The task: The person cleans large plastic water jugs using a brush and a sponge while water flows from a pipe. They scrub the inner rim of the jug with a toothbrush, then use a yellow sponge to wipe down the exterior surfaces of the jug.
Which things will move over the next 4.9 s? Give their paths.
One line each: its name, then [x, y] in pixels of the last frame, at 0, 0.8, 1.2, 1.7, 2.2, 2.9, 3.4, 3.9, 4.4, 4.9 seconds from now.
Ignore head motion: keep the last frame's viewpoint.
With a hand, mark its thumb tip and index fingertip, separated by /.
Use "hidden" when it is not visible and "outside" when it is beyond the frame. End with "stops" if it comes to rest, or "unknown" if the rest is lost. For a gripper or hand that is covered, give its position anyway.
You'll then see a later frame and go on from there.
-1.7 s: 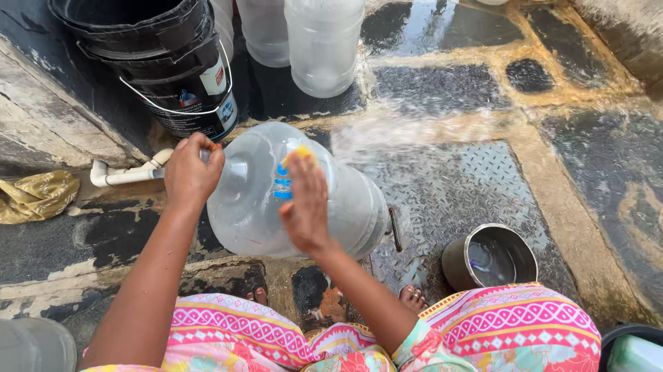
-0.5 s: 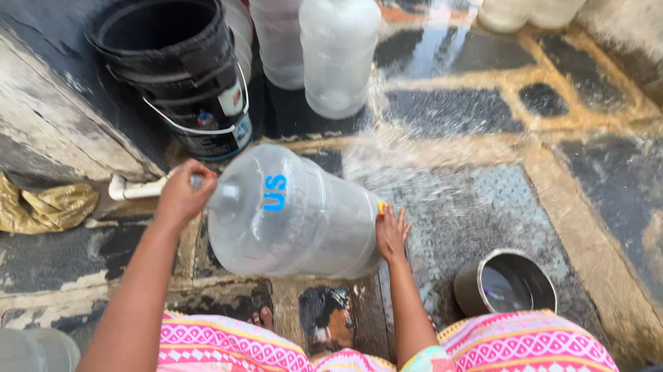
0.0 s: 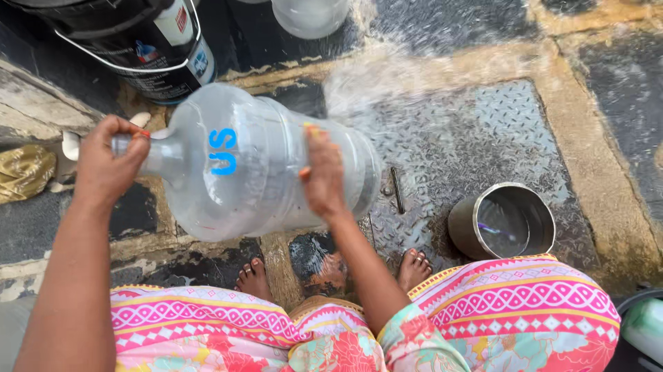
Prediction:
clear plastic water jug with blue US lettering: [264, 165] [254, 175] [252, 168] [252, 165] [248, 175] [262, 175] [254, 184] [252, 183] [240, 181] [254, 178]
yellow sponge: [310, 129] [358, 143] [324, 141] [269, 143] [253, 109] [228, 108] [229, 148] [245, 177] [329, 153] [311, 138]
left hand: [144, 141]/[139, 140] [135, 141]/[125, 142] [144, 142]/[125, 148] [144, 135]/[127, 136] [166, 147]/[148, 138] [179, 136]/[165, 130] [182, 146]/[165, 135] [162, 140]/[144, 134] [156, 146]/[137, 139] [163, 147]/[147, 136]
right hand: [310, 167]/[314, 131] [357, 149]/[368, 136] [318, 159]/[329, 136] [269, 191]/[280, 143] [288, 126]/[260, 101] [181, 173]/[207, 118] [188, 217]/[222, 145] [218, 235]/[252, 170] [314, 160]/[331, 138] [310, 160]/[321, 132]

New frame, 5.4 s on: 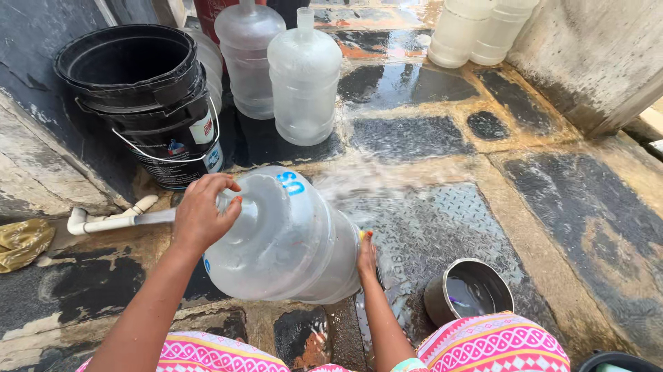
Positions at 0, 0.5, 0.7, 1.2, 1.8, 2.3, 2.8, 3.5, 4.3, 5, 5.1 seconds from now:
clear plastic water jug with blue US lettering: [284, 238] [282, 244] [278, 242] [273, 241] [269, 240] [264, 240] [267, 234] [273, 239] [265, 242] stops
yellow sponge: [362, 237] [348, 222] [341, 214] [319, 215] [297, 204] [311, 206] [323, 209] [318, 213] [289, 216] [275, 207] [273, 189]
left hand: [235, 202]/[233, 190] [268, 214]/[232, 156] [257, 213]/[238, 157] [217, 210]/[203, 204] [198, 219]/[193, 212] [184, 212]/[171, 210] [197, 211]/[180, 210] [207, 214]/[193, 210] [206, 218]/[190, 211] [210, 209]/[197, 206] [210, 208]/[198, 206]
right hand: [371, 232]/[367, 232] [363, 230]/[366, 223] [355, 225]/[344, 208] [319, 235]/[324, 216] [320, 222]/[307, 202] [375, 235]/[362, 241] [333, 219]/[328, 211] [323, 231]/[325, 215] [300, 230]/[294, 211] [268, 245]/[280, 208] [271, 223]/[276, 191]

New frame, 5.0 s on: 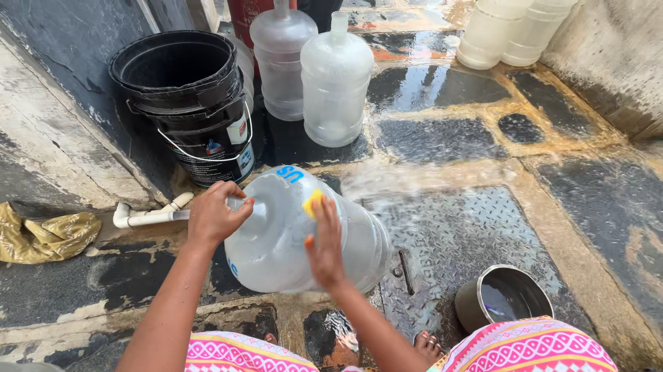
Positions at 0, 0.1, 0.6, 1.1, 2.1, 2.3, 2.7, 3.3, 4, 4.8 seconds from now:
clear plastic water jug with blue US lettering: [304, 234] [304, 232] [309, 235] [318, 231] [303, 228] [306, 231] [311, 229] [308, 236] [304, 243] [304, 236]
yellow sponge: [314, 203] [313, 185] [300, 191] [296, 223] [376, 223] [364, 221] [378, 218] [401, 252] [335, 206] [317, 196]
left hand: [252, 202]/[240, 198] [253, 201]/[241, 199] [263, 209]/[253, 204] [268, 206]/[260, 203] [244, 205]/[235, 202] [243, 207]/[235, 204] [247, 217]/[243, 211] [243, 210]/[232, 209] [229, 218]/[215, 212] [260, 208]/[237, 198]
right hand: [307, 238]/[318, 204] [311, 217]/[315, 187] [288, 234]/[295, 195] [291, 274]/[289, 225] [367, 234]/[378, 219] [360, 232]/[358, 212] [382, 226]/[384, 215] [421, 243]/[399, 249] [338, 228]/[339, 203] [316, 231]/[309, 200]

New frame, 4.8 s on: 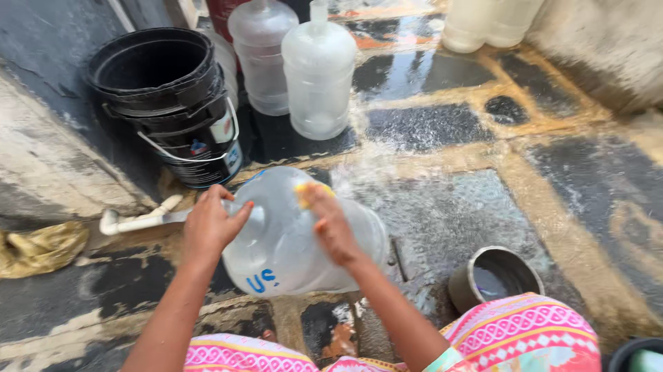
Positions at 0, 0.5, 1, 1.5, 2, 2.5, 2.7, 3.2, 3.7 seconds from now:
clear plastic water jug with blue US lettering: [300, 234] [316, 238] [323, 234] [313, 229] [310, 223] [304, 229] [309, 222] [307, 230] [304, 231]
yellow sponge: [311, 192] [309, 185] [303, 241] [292, 225] [338, 214] [340, 198] [374, 206] [380, 215] [342, 200]
left hand: [252, 208]/[228, 200] [273, 204]/[254, 201] [273, 196]/[262, 198] [264, 195]/[254, 193] [255, 195]/[246, 194] [256, 200]/[246, 197] [248, 200]/[240, 198] [239, 210]/[232, 209] [240, 205]/[233, 199]
right hand: [312, 229]/[303, 196] [305, 199]/[302, 185] [288, 315]/[288, 241] [269, 296]/[279, 228] [310, 259]/[331, 211] [348, 221]/[345, 198] [386, 204]/[372, 197] [372, 224]/[379, 212] [350, 214]/[342, 200]

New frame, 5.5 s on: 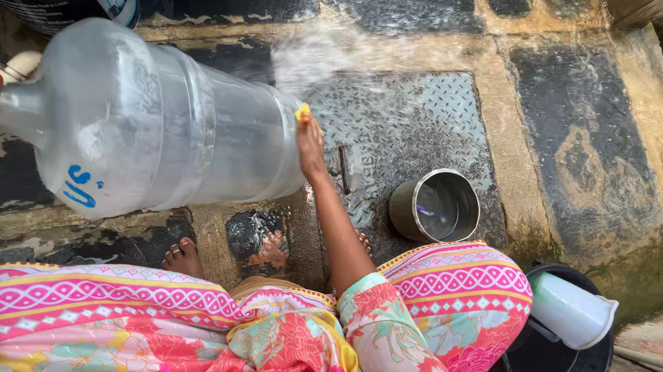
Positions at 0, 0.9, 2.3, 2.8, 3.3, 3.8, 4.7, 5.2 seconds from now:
clear plastic water jug with blue US lettering: [161, 126] [179, 128] [174, 131] [162, 140] [174, 131] [175, 131] [187, 141] [190, 149]
yellow sponge: [302, 114] [202, 112] [169, 90] [200, 70] [226, 116] [249, 100] [237, 102] [230, 102]
left hand: [37, 96]/[28, 96] [22, 87]/[6, 83] [87, 77]/[41, 59] [84, 76]/[38, 57] [70, 79]/[26, 62] [66, 85]/[27, 65] [51, 92]/[16, 78] [49, 92]/[10, 87]
right hand: [308, 119]/[307, 107] [206, 185]/[204, 122] [131, 145]/[141, 74] [207, 102]/[213, 61] [217, 170]/[238, 111] [261, 135]/[253, 96] [326, 147]/[306, 149] [244, 136]/[241, 106]

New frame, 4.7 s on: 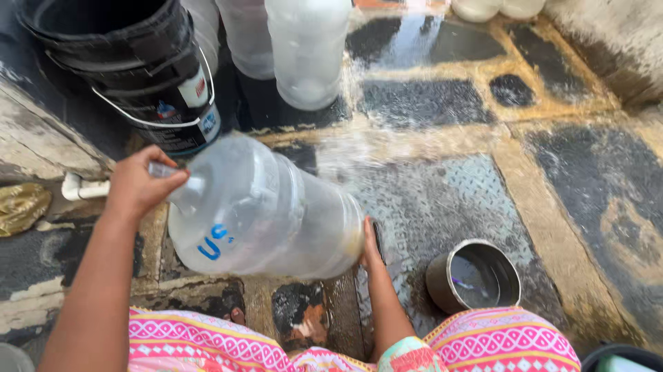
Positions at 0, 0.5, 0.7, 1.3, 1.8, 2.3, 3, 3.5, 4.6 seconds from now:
yellow sponge: [301, 179] [296, 180] [322, 186] [285, 193] [346, 199] [340, 207] [365, 231] [273, 183] [299, 189]
left hand: [186, 177]/[168, 170] [186, 177]/[164, 175] [188, 177]/[165, 174] [183, 172]/[163, 173] [170, 175]/[149, 176] [177, 178]/[155, 178] [186, 177]/[164, 173] [182, 176]/[157, 174] [196, 188]/[170, 156]
right hand: [369, 217]/[352, 221] [306, 203]/[303, 183] [322, 201]/[329, 185] [296, 224]/[290, 193] [342, 210]/[347, 194] [328, 225]/[342, 204] [386, 225]/[374, 223] [278, 240]/[279, 190] [308, 218]/[311, 179]

